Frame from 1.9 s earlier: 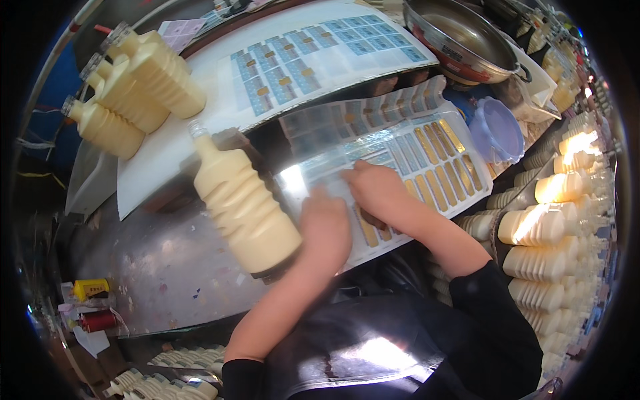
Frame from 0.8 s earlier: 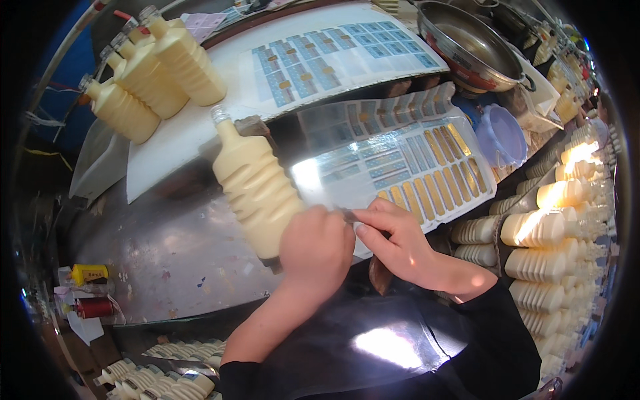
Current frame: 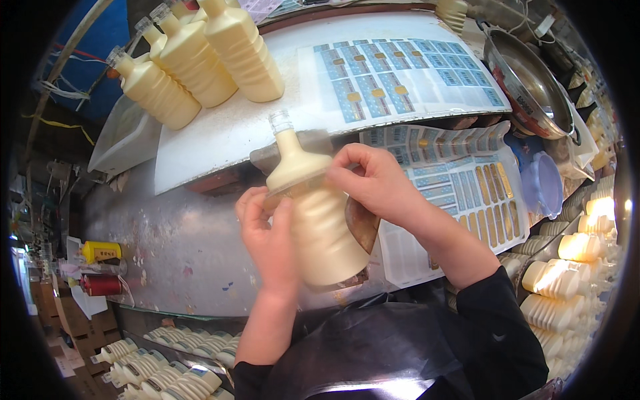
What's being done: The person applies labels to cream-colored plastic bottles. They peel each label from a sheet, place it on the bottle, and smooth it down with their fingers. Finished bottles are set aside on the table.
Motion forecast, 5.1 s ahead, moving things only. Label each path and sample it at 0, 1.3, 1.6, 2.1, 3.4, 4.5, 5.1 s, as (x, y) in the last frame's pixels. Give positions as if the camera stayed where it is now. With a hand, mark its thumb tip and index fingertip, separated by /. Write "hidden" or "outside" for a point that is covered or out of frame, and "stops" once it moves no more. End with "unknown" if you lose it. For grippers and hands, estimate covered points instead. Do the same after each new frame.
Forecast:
brown scraper card: (362, 224) (355, 223) (354, 223) (356, 219) (355, 220) (354, 154) (353, 221)
left hand: (283, 202)/(278, 193) (298, 181)/(273, 168) (296, 182)/(273, 167) (288, 180)/(275, 168) (292, 180)/(276, 168) (260, 178)/(273, 168) (262, 181)/(285, 167)
right hand: (329, 174)/(333, 178) (325, 173)/(333, 180) (324, 174)/(330, 176) (321, 171)/(320, 164) (322, 164)/(320, 164) (346, 165)/(345, 142) (316, 175)/(329, 159)

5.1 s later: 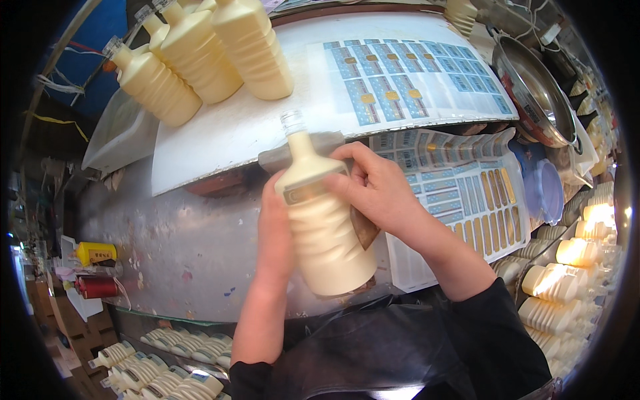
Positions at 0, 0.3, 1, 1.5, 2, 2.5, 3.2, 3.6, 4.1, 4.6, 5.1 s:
cream ribbed bottle: (324, 217) (323, 218) (324, 219) (324, 219) (325, 220) (326, 219) (325, 203) (321, 213) (330, 222) (323, 224) (324, 224)
gold strip label: (311, 188) (310, 190) (315, 191) (314, 191) (314, 191) (314, 189) (328, 184) (328, 181) (319, 187) stops
brown scraper card: (365, 228) (364, 232) (368, 229) (364, 226) (362, 228) (363, 226) hidden hidden (340, 157) (306, 146) (301, 146)
left hand: (271, 186)/(292, 170) (286, 181)/(296, 177) (262, 178)/(295, 172) (269, 178)/(296, 173) (280, 177)/(300, 175) (284, 182)/(299, 172) (272, 191)/(292, 173) (268, 190)/(293, 173) (291, 187)/(294, 176) (273, 188)/(291, 172) (275, 184)/(295, 173)
right hand: (328, 181)/(339, 163) (324, 186)/(339, 163) (329, 183)/(342, 164) (321, 176)/(345, 166) (319, 176)/(347, 165) (331, 168)/(345, 165) (322, 247)/(295, 232) (310, 247)/(286, 229) (345, 156)/(345, 129) (314, 152)/(309, 124) (312, 157)/(302, 127)

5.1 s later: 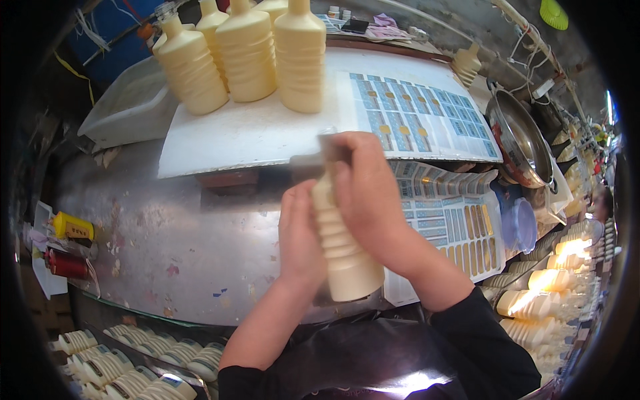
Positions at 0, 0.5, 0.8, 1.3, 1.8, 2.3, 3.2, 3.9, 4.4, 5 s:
cream ribbed bottle: (337, 230) (340, 225) (339, 226) (335, 222) (337, 222) (351, 274) (325, 226) (329, 223) (333, 218) (334, 222)
gold strip label: (336, 197) (336, 196) (326, 200) (327, 195) (325, 196) (322, 195) (317, 193) (325, 185) (331, 183) (332, 184)
blue label with gold emblem: (420, 133) (420, 133) (420, 133) (420, 133) (420, 133) (420, 133) (420, 133) (409, 171) (343, 268) (339, 269)
brown scraper card: (335, 155) (370, 149) (341, 161) (370, 147) (363, 154) (380, 155) (406, 157) (418, 226) (405, 257) (388, 291)
left hand: (299, 187)/(315, 181) (321, 203)/(302, 180) (345, 241)/(306, 187) (340, 236)/(287, 189) (340, 236)/(300, 194) (354, 231)/(313, 197) (282, 196)/(304, 193) (332, 279)/(298, 245) (326, 270)/(298, 239) (315, 266)/(299, 236)
right hand: (341, 167)/(340, 139) (371, 157)/(372, 134) (346, 167)/(348, 143) (371, 159)/(373, 134) (371, 159)/(372, 136) (311, 159)/(313, 155) (411, 155)/(406, 138) (413, 189)/(407, 183) (381, 283)/(371, 279) (370, 259)/(366, 241)

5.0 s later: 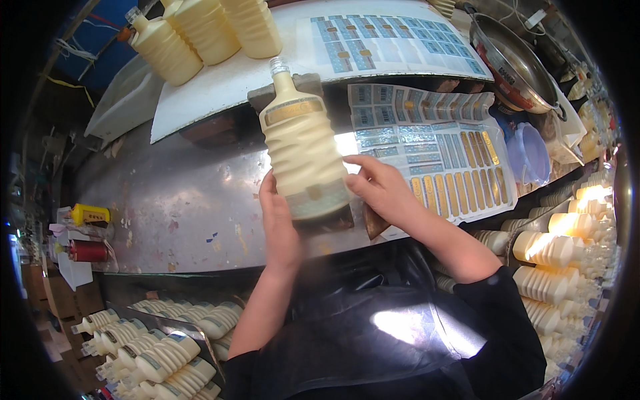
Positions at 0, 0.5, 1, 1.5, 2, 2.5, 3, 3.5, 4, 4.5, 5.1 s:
blue label with gold emblem: (315, 197) (317, 197) (316, 199) (316, 198) (319, 196) (327, 192) (309, 200) (315, 199) (316, 198) (315, 200) (324, 197)
brown scraper card: (374, 221) (368, 226) (374, 219) (370, 226) (384, 217) (383, 213) (377, 233) (364, 229) (367, 226) (340, 201) (360, 202)
left hand: (283, 191)/(274, 169) (298, 192)/(276, 171) (277, 195)/(270, 173) (285, 203)/(277, 180) (315, 214)/(283, 184) (318, 210)/(284, 182) (303, 216)/(276, 185) (286, 200)/(272, 176) (284, 197)/(274, 176) (297, 196)/(274, 175) (321, 207)/(283, 180)
right hand: (345, 183)/(345, 168) (332, 191)/(332, 177) (342, 178)/(334, 170) (340, 186)/(331, 169) (364, 172)/(348, 171) (360, 174)/(353, 181) (359, 195)/(340, 179) (336, 189)/(331, 173) (345, 181)/(335, 171) (342, 197)/(349, 180) (358, 190)/(363, 174)

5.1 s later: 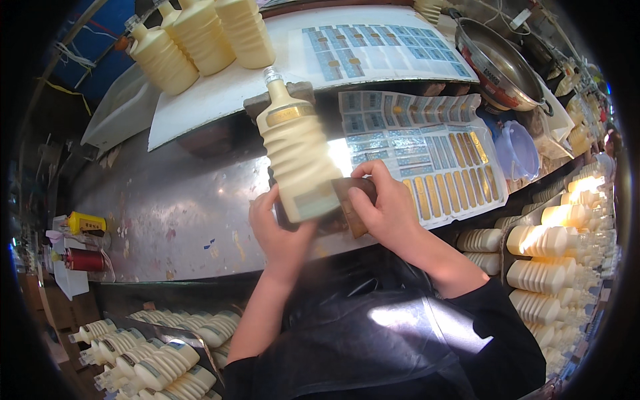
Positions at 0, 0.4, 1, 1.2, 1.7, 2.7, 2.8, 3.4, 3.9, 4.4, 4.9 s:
blue label with gold emblem: (318, 200) (324, 197) (324, 197) (318, 201) (312, 200) (316, 196) (313, 198) (327, 187) (313, 196) (304, 202) hidden
brown scraper card: (353, 203) (346, 201) (346, 203) (342, 205) (361, 190) (357, 190) (340, 193) (349, 196) (355, 198) (349, 207) (395, 186)
left hand: (315, 211)/(278, 186) (325, 207)/(292, 181) (326, 208)/(290, 182) (324, 216)/(282, 186) (279, 200)/(270, 182) (311, 216)/(273, 186) (314, 216)/(275, 186) (314, 205)/(286, 184) (307, 219)/(273, 190) (306, 210)/(269, 184) (305, 206)/(283, 180)
right hand: (351, 192)/(355, 176) (342, 195)/(346, 184) (347, 196)/(349, 182) (343, 197)/(346, 182) (364, 177)/(366, 162) (349, 187)/(341, 171) (349, 197)/(337, 184) (320, 237)/(308, 227) (354, 187)/(362, 180) (349, 192)/(351, 183) (399, 175)/(391, 164)

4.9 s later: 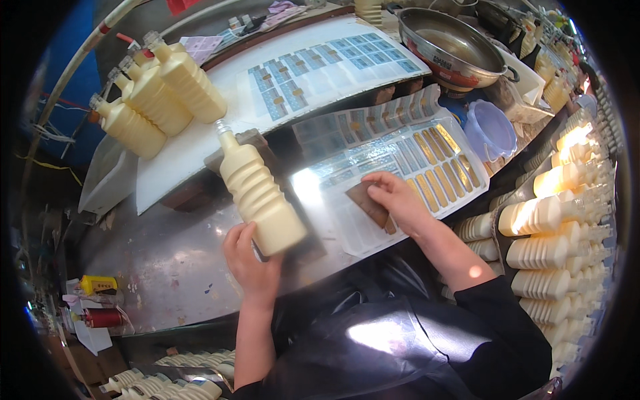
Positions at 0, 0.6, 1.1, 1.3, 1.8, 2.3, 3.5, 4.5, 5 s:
narrow blue strip label: (340, 187) (340, 193) (341, 198) (341, 199) (303, 235) (243, 174) (248, 175) stops
brown scraper card: (368, 203) (360, 226) (361, 232) (363, 231) (353, 260) (294, 201) (300, 197) (305, 192) (308, 197)
left hand: (282, 241)/(255, 223) (289, 251)/(272, 226) (293, 252)/(281, 234) (303, 262)/(291, 247) (295, 231)/(300, 236) (225, 185)/(226, 188) (227, 181)/(226, 178) (222, 179)/(233, 174) (227, 189)/(218, 179)
right hand: (369, 192)/(361, 182) (355, 202)/(345, 186) (353, 207)/(350, 202) (348, 200)/(347, 199) (325, 243)/(311, 237) (257, 161)/(264, 166) (267, 160)/(274, 164) (268, 156)/(269, 157) (278, 161)/(268, 163)

